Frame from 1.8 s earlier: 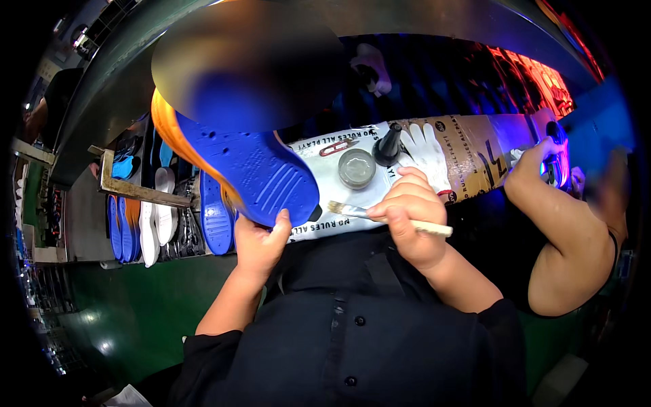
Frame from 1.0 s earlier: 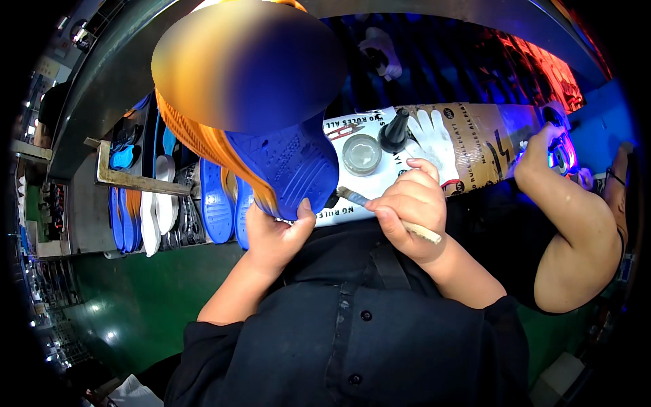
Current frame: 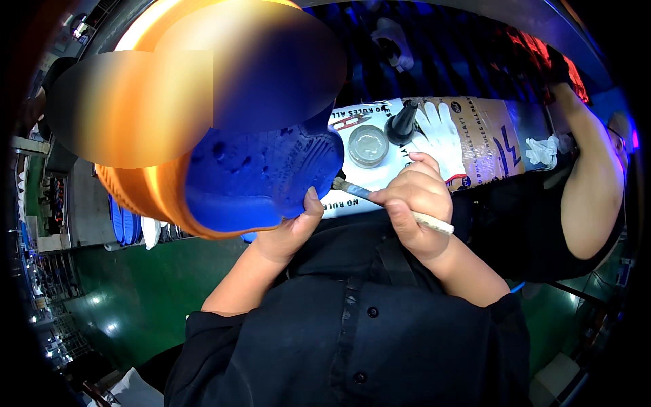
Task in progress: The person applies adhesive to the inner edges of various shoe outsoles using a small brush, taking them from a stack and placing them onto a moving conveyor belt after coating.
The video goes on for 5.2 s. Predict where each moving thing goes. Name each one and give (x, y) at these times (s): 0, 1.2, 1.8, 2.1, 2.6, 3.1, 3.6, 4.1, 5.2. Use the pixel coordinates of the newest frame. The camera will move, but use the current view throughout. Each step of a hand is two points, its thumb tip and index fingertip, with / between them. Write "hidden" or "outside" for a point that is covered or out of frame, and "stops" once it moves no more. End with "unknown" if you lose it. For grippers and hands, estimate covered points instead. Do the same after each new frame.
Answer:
small wooden-handled brush: (393, 206) (483, 211) (441, 194) (442, 177) (395, 148) (426, 157) (400, 203) (395, 199) (414, 211)
blue and orange outsole: (249, 237) (249, 237) (252, 183) (261, 180) (270, 183) (242, 129) (271, 107) (281, 117) (307, 211)
left hand: (314, 190)/(311, 170) (564, 71)/(543, 54) (232, 206)/(223, 197) (247, 206)/(250, 194) (260, 211)/(273, 204) (289, 183)/(277, 163) (316, 185)/(309, 163) (318, 187)/(318, 176) (321, 186)/(322, 167)
right hand: (386, 204)/(384, 206) (488, 197)/(478, 201) (442, 179)/(439, 186) (434, 165)/(429, 173) (382, 144)/(388, 148) (436, 146)/(419, 152) (393, 198)/(391, 199) (382, 195)/(385, 196) (381, 203)/(385, 200)

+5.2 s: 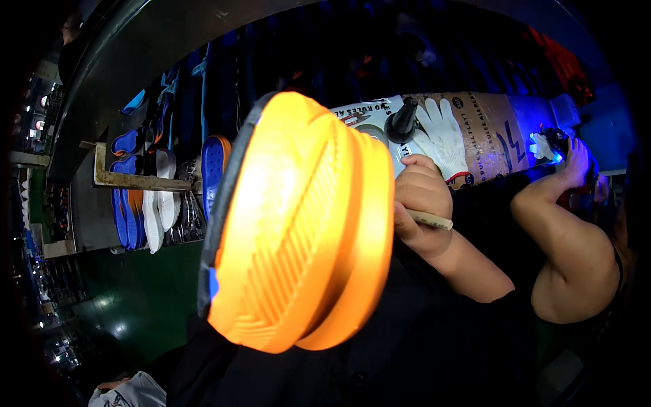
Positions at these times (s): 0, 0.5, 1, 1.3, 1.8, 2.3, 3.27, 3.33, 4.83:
small wooden-handled brush: (412, 216) (434, 226) (452, 197) (458, 197) (454, 175) (416, 161) (494, 195) (493, 192) (423, 201)
blue and orange outsole: (300, 219) (326, 220) (304, 153) (310, 154) (320, 145) (324, 141) hidden hidden hidden
blue and orange outsole: (213, 178) (213, 178) (213, 178) (213, 178) (213, 178) (213, 178) hidden hidden (250, 116)
left hand: (317, 191)/(316, 171) (313, 191)/(312, 172) (315, 197)/(317, 176) (310, 184)/(316, 173) (331, 171)/(335, 167) (341, 174)/(343, 157) unknown
right hand: (377, 208)/(381, 204) (380, 206)/(387, 208) (470, 177)/(457, 174) (474, 179)/(470, 177) (483, 190)/(444, 157) (442, 163)/(404, 141) (507, 184)/(484, 184) (507, 184)/(485, 184) (421, 187)/(410, 196)

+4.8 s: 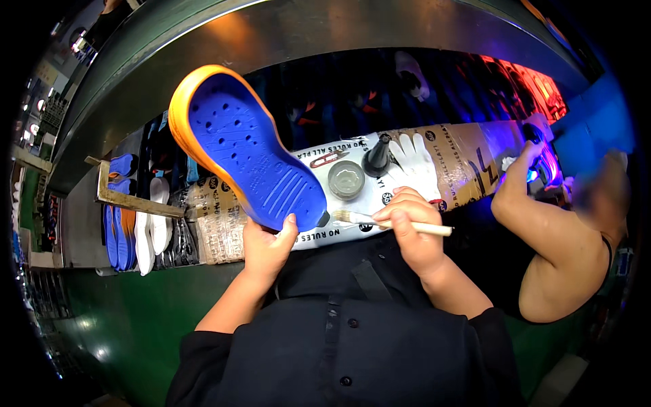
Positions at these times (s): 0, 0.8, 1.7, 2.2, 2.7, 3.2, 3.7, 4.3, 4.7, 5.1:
small wooden-handled brush: (392, 224) (381, 226) (376, 234) (401, 229) (424, 223) (447, 231) (445, 222) (551, 67) (571, 53) (568, 44)
blue and orange outsole: (247, 153) (277, 152) (299, 156) (363, 194) (204, 125) (518, 72) (555, 24) stops
left hand: (291, 216)/(278, 197) (310, 221)/(303, 206) (320, 221)/(315, 200) (304, 219)/(298, 187) (285, 208)/(277, 175) (552, 82)/(534, 78) (340, 139)/(342, 117) (162, 10)/outside (158, 23)/outside (151, 29)/(151, 1)
right hand: (389, 212)/(381, 220) (366, 221)/(371, 223) (355, 232)/(362, 231) (364, 225)/(369, 228) (422, 209)/(409, 218) (449, 218)/(448, 218) (450, 208)/(442, 215) (591, 87)/(583, 72) (587, 66)/(577, 60) (583, 54)/(574, 44)

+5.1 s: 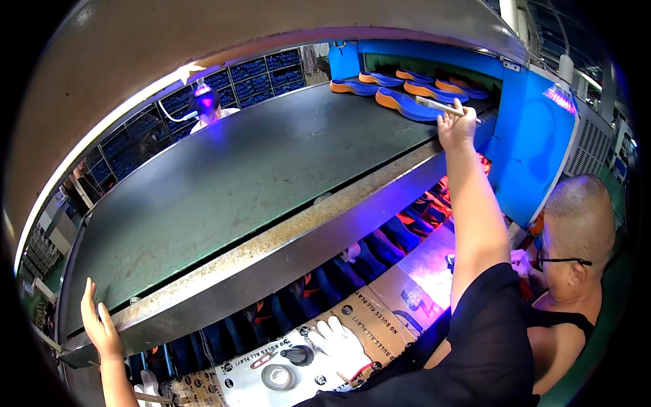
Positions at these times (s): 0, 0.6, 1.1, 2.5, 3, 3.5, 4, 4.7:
small wooden-handled brush: (446, 109) (316, 353) (334, 389) (317, 396) (303, 394) (313, 387) (308, 378) (291, 377)
white outsole: outside outside outside outside (217, 404) (211, 391) stops
left hand: (98, 306)/(88, 282) (113, 353)/(107, 316) outside outside outside outside outside outside
right hand: (464, 106)/(453, 98) (338, 326)/(308, 330) (353, 368)/(333, 376) (327, 383)/(318, 394) (309, 388)/(301, 388) (326, 377)/(313, 384) (305, 370)/(302, 374) (285, 375)/(290, 377)

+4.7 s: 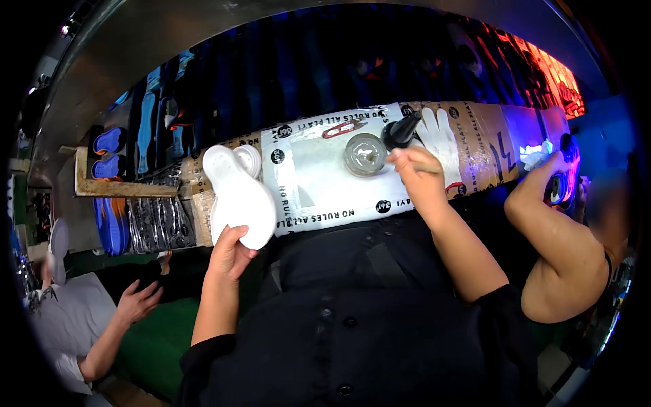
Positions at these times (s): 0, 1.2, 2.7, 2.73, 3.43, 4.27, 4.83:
small wooden-handled brush: (399, 160) (386, 231) (387, 240) (389, 239) (381, 237) (382, 233) (396, 234)
white outsole: (240, 198) (232, 127) (221, 154) (221, 156) (215, 160) (214, 141) (213, 133)
left hand: (243, 225)/(250, 210) (299, 208)/(279, 179) (304, 212)/(291, 193) (305, 212)/(291, 193) (307, 212)/(294, 192) (306, 215)/(283, 185) (301, 214)/(280, 186)
right hand: (396, 154)/(393, 160) (377, 230)/(369, 224) (362, 248)/(369, 231) (365, 247)/(371, 231) (365, 232)/(369, 230) (369, 229)/(369, 229) (377, 225)/(380, 226)

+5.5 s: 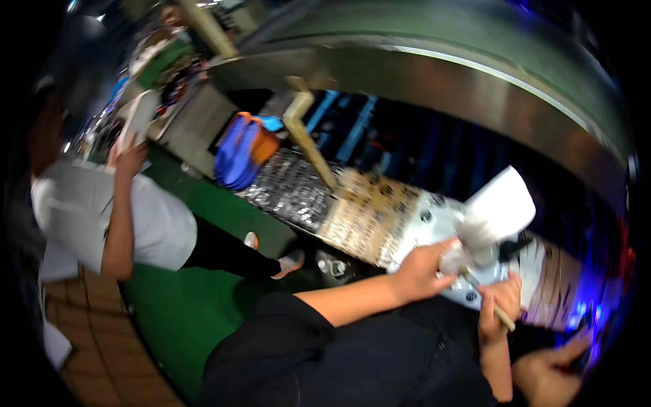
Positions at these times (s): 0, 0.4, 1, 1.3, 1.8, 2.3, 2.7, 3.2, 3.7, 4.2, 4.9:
small wooden-handled brush: (488, 299) (493, 302) (491, 298) (500, 293) (507, 292) stops
white outsole: (488, 219) (482, 227) (480, 230) (478, 229) (474, 221) (470, 217) (468, 215) (449, 206) (451, 206) (455, 208) (458, 209)
left hand: (451, 272)/(454, 248) (450, 271)/(452, 242) (449, 269)/(454, 230) (447, 267)/(452, 230) (446, 266)/(447, 238) (444, 265)/(444, 228) (442, 265)/(444, 227) (437, 259)/(428, 234) (438, 257)/(432, 233) (440, 258)/(435, 236) (440, 262)/(438, 231)
right hand: (486, 292)/(483, 294) (490, 288)/(484, 290) (494, 286)/(484, 291) (521, 289)/(502, 292) (529, 289)/(512, 292) (530, 286)/(515, 287) (530, 283)/(515, 287) (526, 289)/(508, 294) (524, 290)/(511, 292) (527, 285)/(514, 289) (520, 283)/(514, 276)

